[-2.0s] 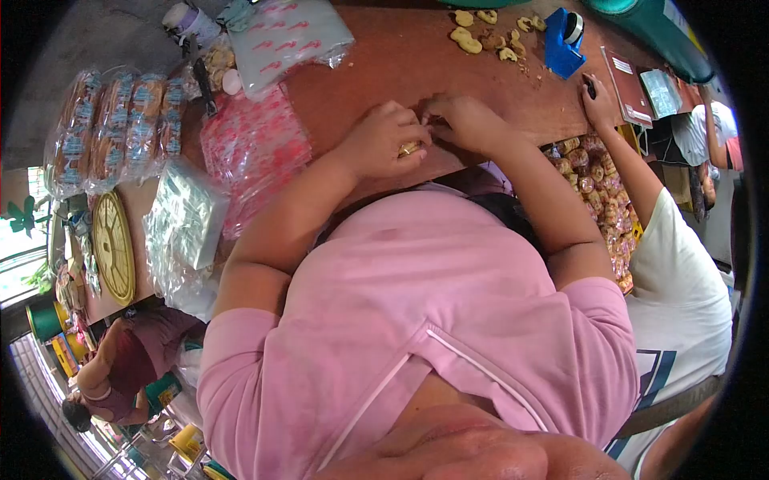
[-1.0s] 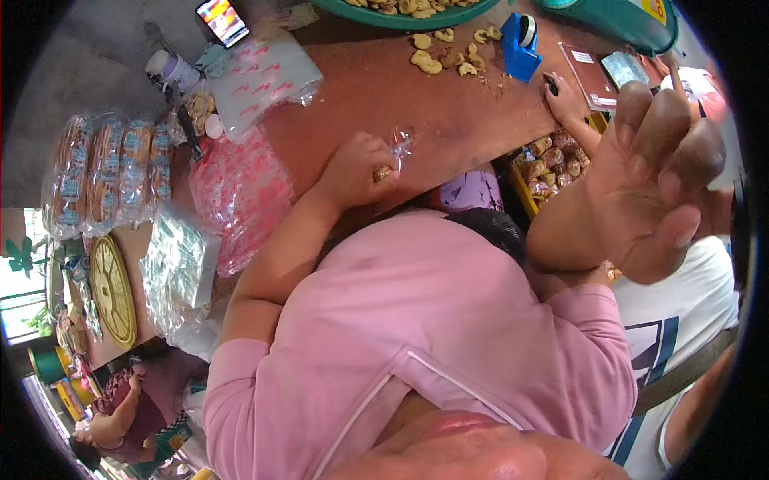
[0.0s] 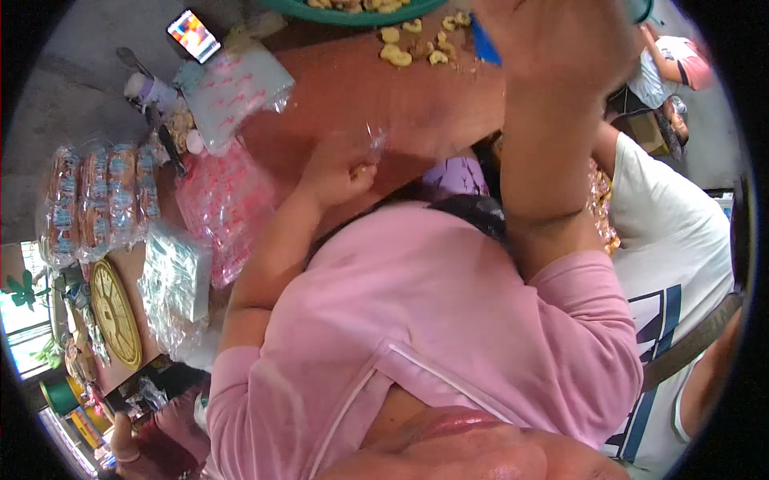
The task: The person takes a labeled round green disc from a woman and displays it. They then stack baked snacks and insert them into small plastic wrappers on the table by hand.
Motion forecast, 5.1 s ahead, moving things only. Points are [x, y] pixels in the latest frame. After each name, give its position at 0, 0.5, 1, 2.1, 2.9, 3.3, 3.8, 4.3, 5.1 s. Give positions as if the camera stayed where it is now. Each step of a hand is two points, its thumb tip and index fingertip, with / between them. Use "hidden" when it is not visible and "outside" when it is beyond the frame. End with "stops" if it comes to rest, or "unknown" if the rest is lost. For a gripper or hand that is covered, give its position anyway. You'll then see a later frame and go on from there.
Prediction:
cookie stack wrapped in clear plastic: [362, 166] [360, 167] [361, 164] [372, 152] [373, 150] [370, 156] [371, 147] [399, 129] [328, 119]
left hand: [372, 168]/[372, 160] [370, 169]/[368, 161] [371, 169]/[368, 163] [387, 159]/[370, 155] [393, 151]/[370, 147] [359, 173]/[369, 149] [358, 174]/[374, 149] [403, 154]/[410, 107] [305, 95]/[324, 109]

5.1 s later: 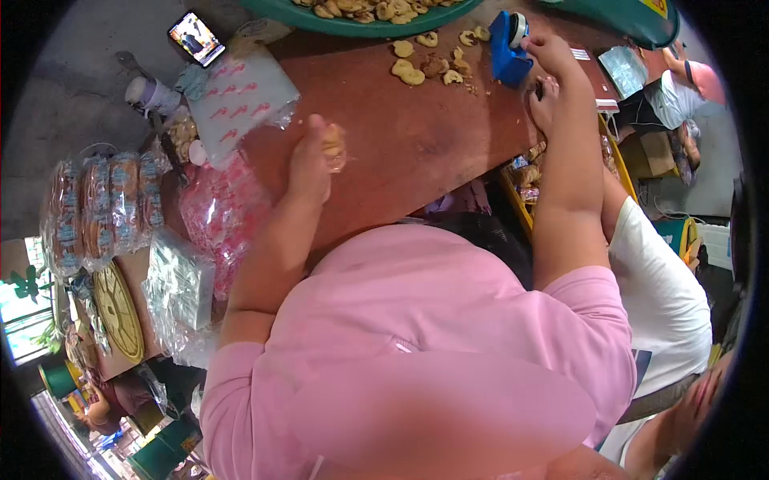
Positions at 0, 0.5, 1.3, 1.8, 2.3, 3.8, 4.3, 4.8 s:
cookie stack wrapped in clear plastic: [333, 146] [319, 154] [312, 163] [327, 170] [367, 182] hidden hidden hidden
left hand: [308, 121]/[329, 135] [281, 122]/[317, 138] [271, 130]/[309, 144] [290, 137]/[333, 150] [307, 150]/[370, 169] [245, 198]/[232, 192] stops
right hand: [527, 44]/[530, 44] [518, 80]/[519, 80] [524, 73]/[536, 78] [332, 191]/[356, 178] [379, 165]/[397, 156] [335, 56]/[337, 16] [305, 41]/outside [316, 40]/outside

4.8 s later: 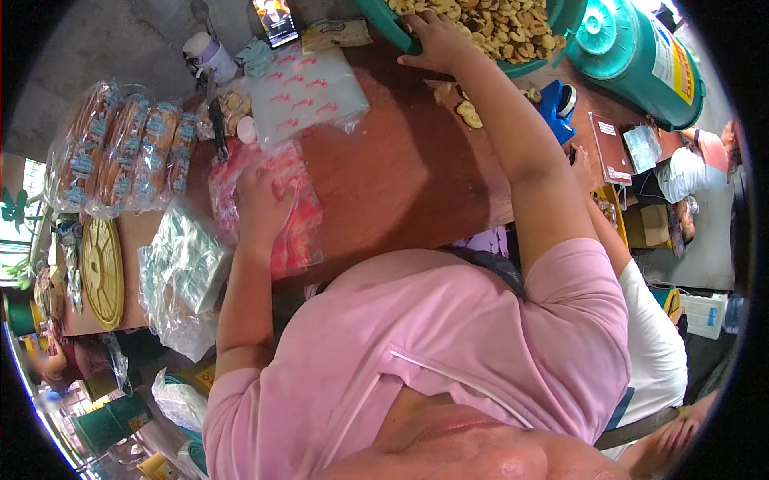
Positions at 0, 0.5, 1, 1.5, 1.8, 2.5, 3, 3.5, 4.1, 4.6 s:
stack of round baked cookies: hidden hidden hidden hidden hidden [459, 158] [459, 158] [459, 158] [447, 184] [448, 188]
right hand: [403, 59]/[406, 18] [412, 67]/[411, 28] [422, 69]/[417, 28] [427, 66]/[418, 30] [435, 60]/[428, 40] [381, 97]/[391, 69] [432, 93]/[435, 88] [500, 96]/[505, 85] [460, 195]/[456, 181] [455, 200]/[450, 183]

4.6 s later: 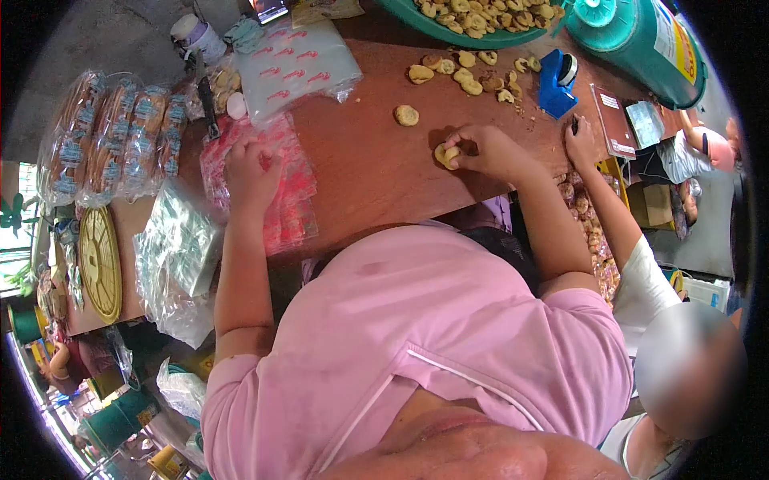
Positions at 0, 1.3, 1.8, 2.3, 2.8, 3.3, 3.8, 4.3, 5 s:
stack of round baked cookies: [447, 155] [445, 143] [442, 156] [418, 140] [424, 96] [423, 100] [418, 72] [366, 175] [352, 163]
left hand: [277, 155]/[266, 153] [276, 155]/[265, 153] [277, 155]/[266, 155] [277, 154]/[266, 154] [277, 153]/[265, 153] [278, 155]/[266, 154] [277, 153]/[265, 152] [317, 127]/[351, 133] [318, 130]/[357, 138]
right hand: [456, 166]/[450, 149] [452, 159]/[445, 148] [442, 171]/[440, 146] [427, 155]/[416, 129] [424, 113]/[416, 83] [420, 110]/[419, 76] [414, 78]/[423, 53] [373, 193]/[352, 146] [389, 217]/[381, 158]

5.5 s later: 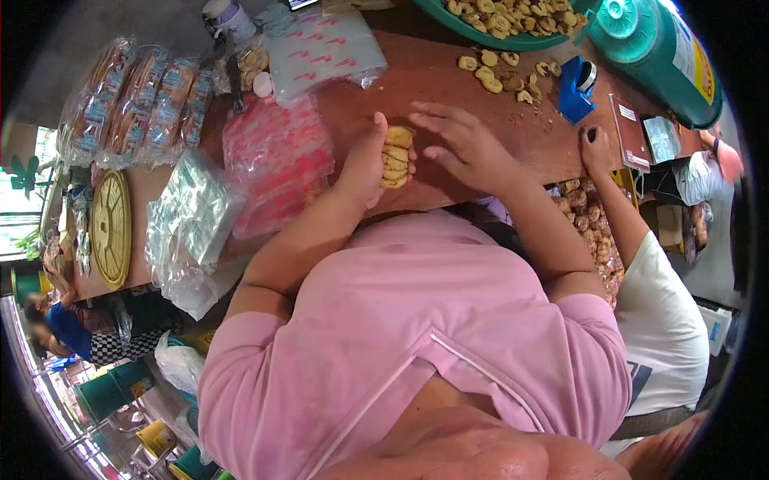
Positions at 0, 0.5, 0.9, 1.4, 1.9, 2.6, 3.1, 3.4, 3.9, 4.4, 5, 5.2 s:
stack of round baked cookies: [395, 157] [399, 163] [400, 159] [399, 163] [401, 164] [395, 168] [420, 151] [497, 86] [514, 117] [433, 141] stops
clear plastic wrapper with red print: hidden hidden hidden hidden hidden [281, 151] [286, 147] [282, 155] [426, 114] [419, 139] stops
left hand: [372, 114]/[408, 138] [381, 118]/[414, 125] [378, 114]/[412, 131] [375, 107]/[414, 129] [379, 117]/[408, 139] [308, 148]/[295, 145] [300, 151]/[295, 150] [279, 142]/[281, 144] [448, 178]/[443, 157] [406, 178]/[394, 133] [419, 156]/[428, 117] [417, 154]/[429, 116]
right hand: [432, 150]/[417, 118] [416, 156]/[409, 133] [406, 165]/[398, 125] [394, 191]/[392, 123] [401, 187]/[397, 120] [400, 175]/[388, 138] [423, 159]/[409, 126] [484, 91]/[488, 72] [506, 124]/[514, 99] [423, 159]/[445, 101] [429, 158]/[445, 101] [438, 155]/[441, 107]

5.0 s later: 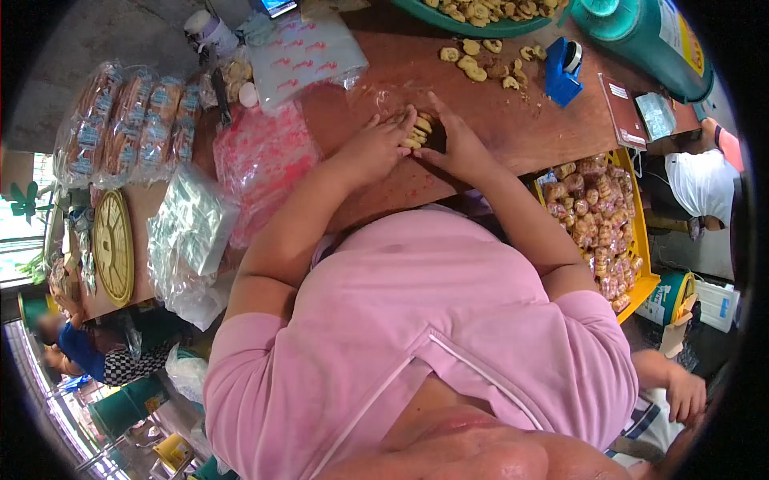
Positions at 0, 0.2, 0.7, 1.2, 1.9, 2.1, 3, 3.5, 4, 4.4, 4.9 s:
left hand: [406, 152]/[412, 112] [404, 151]/[413, 111] [408, 150]/[420, 113] [394, 154]/[392, 141] [394, 153]/[390, 140] [394, 147]/[395, 132] [395, 151]/[406, 135] [397, 150]/[405, 126] [397, 144]/[426, 106] [397, 147]/[419, 109] [400, 141]/[436, 119]
right hand: [416, 153]/[428, 95] [425, 150]/[424, 101] [425, 137]/[423, 108] [418, 137]/[424, 114] [419, 137]/[423, 113] [421, 137]/[422, 113] [424, 133]/[423, 111] [419, 145]/[422, 112] [422, 142]/[432, 116] [425, 144]/[432, 119] [454, 163]/[459, 137]

